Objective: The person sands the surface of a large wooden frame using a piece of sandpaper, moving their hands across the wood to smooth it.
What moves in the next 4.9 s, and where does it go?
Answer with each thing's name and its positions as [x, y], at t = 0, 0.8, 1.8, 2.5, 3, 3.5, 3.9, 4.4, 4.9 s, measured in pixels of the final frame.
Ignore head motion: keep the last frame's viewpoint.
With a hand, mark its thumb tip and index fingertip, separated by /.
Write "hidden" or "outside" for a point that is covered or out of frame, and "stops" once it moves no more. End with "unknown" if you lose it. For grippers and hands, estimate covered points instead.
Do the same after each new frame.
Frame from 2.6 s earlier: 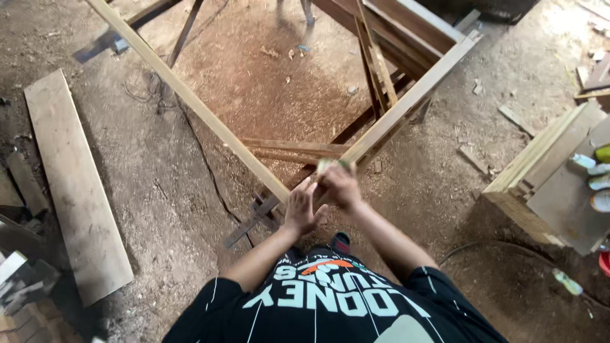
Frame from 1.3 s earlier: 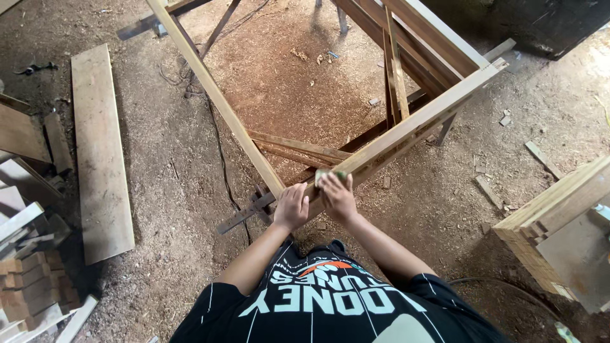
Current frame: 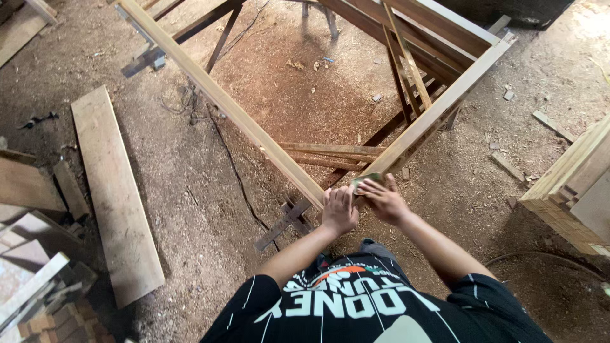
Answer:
piece of pale green sandpaper: [366, 183] [389, 149] [393, 159] [423, 133] [419, 149] [402, 168] [384, 167] [407, 156] [382, 179]
left hand: [353, 208]/[352, 186] [353, 200]/[350, 182] [357, 183]/[351, 173] [362, 184]/[355, 182] [367, 186]/[356, 188] [367, 197]/[348, 191] [372, 198]/[352, 189] [373, 199]/[354, 187] [370, 206]/[358, 193]
right hand: [366, 200]/[361, 192] [383, 162]/[380, 152] [390, 167]/[382, 164] [415, 142]/[413, 135] [408, 163]/[403, 159] [403, 174]/[392, 176] [381, 179]/[375, 176] [399, 165]/[395, 161] [397, 187]/[387, 181]

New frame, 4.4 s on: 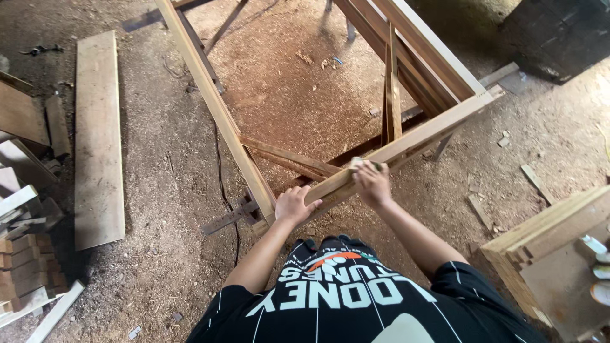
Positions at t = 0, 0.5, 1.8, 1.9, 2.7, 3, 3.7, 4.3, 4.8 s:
piece of pale green sandpaper: [365, 166] [337, 184] [365, 173] [376, 172] [374, 163] [378, 161] [384, 149] [401, 150] [395, 153]
left hand: [322, 202]/[308, 187] [319, 208]/[311, 193] [328, 202]/[312, 192] [329, 203]/[312, 191] [328, 203]/[310, 192] [328, 204]/[310, 193] [326, 205]/[308, 196] [341, 180]/[330, 183] [337, 180]/[327, 193]
right hand: [355, 173]/[353, 169] [349, 195]/[341, 187] [338, 198]/[336, 179] [349, 200]/[346, 177] [373, 181]/[366, 168] [378, 185]/[371, 166] [385, 159]/[381, 156] [401, 159]/[397, 152] [395, 162]/[387, 160]

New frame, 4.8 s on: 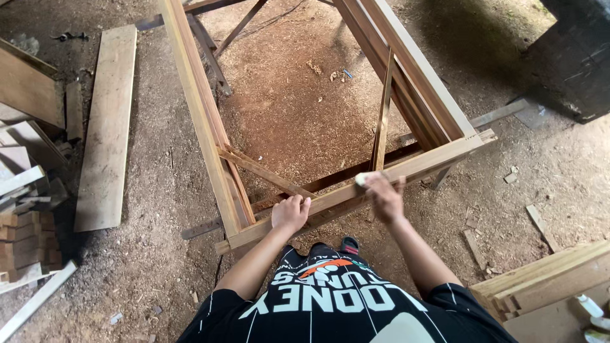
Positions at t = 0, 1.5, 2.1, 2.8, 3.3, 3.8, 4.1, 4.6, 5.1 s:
piece of pale green sandpaper: [369, 179] [344, 195] [320, 195] [325, 194] [335, 188] [362, 171] [365, 185] [340, 194] [346, 189]
left hand: [308, 199]/[299, 209] [304, 204]/[292, 209] [305, 201]/[297, 201] [301, 200]/[294, 205] [299, 200]/[293, 206] [298, 200]/[292, 203] [300, 205]/[290, 203] [323, 195]/[321, 191] [324, 197]/[317, 196]
right hand: [367, 188]/[360, 184] [344, 203]/[341, 193] [325, 209]/[319, 199] [325, 207]/[320, 197] [335, 199]/[331, 194] [361, 181]/[355, 178] [369, 192]/[361, 188] [347, 202]/[342, 196] [345, 204]/[341, 192]

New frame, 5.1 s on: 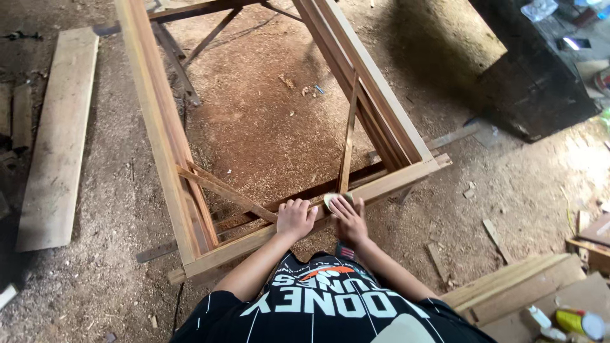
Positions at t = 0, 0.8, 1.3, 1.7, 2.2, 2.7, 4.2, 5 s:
piece of pale green sandpaper: [336, 200] [377, 179] [369, 194] [350, 191] [357, 179] [416, 180] [387, 198] [353, 211]
left hand: [315, 208]/[307, 207] [315, 207]/[307, 207] [314, 208]/[306, 210] [312, 208]/[303, 210] [309, 209]/[302, 211] [317, 211]/[307, 214] [317, 219]/[303, 215] [318, 218]/[307, 221]
right hand: [336, 215]/[332, 203] [372, 189]/[370, 184] [368, 204]/[364, 196] [347, 201]/[345, 193] [351, 186]/[349, 186] [412, 188]/[409, 181] [386, 206]/[380, 203] [353, 227]/[348, 217]

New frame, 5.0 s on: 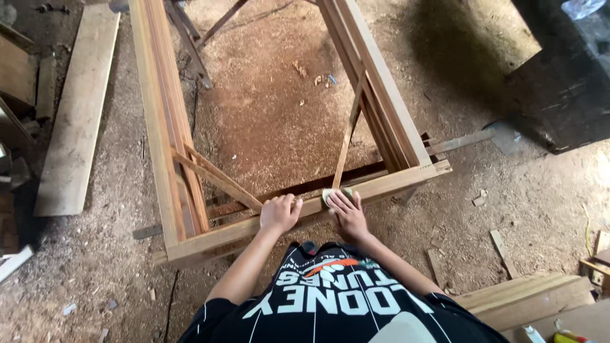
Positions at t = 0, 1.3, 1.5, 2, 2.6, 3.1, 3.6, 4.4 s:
piece of pale green sandpaper: [335, 196] [353, 198] [377, 184] [405, 182] [400, 185] [392, 180] [390, 170] [388, 185]
left hand: [300, 201]/[290, 203] [327, 195]/[324, 193] [330, 197]/[322, 198] [329, 198]/[320, 200] [329, 197]/[320, 199] [323, 200]/[316, 205] [320, 204]/[315, 205] [317, 201]/[313, 203]
right hand: [334, 212]/[331, 202] [352, 212]/[345, 201] [374, 198]/[368, 187] [399, 196]/[393, 186] [401, 200]/[396, 199] [388, 193]/[384, 186] [385, 179]/[384, 172] [381, 197]/[380, 189]

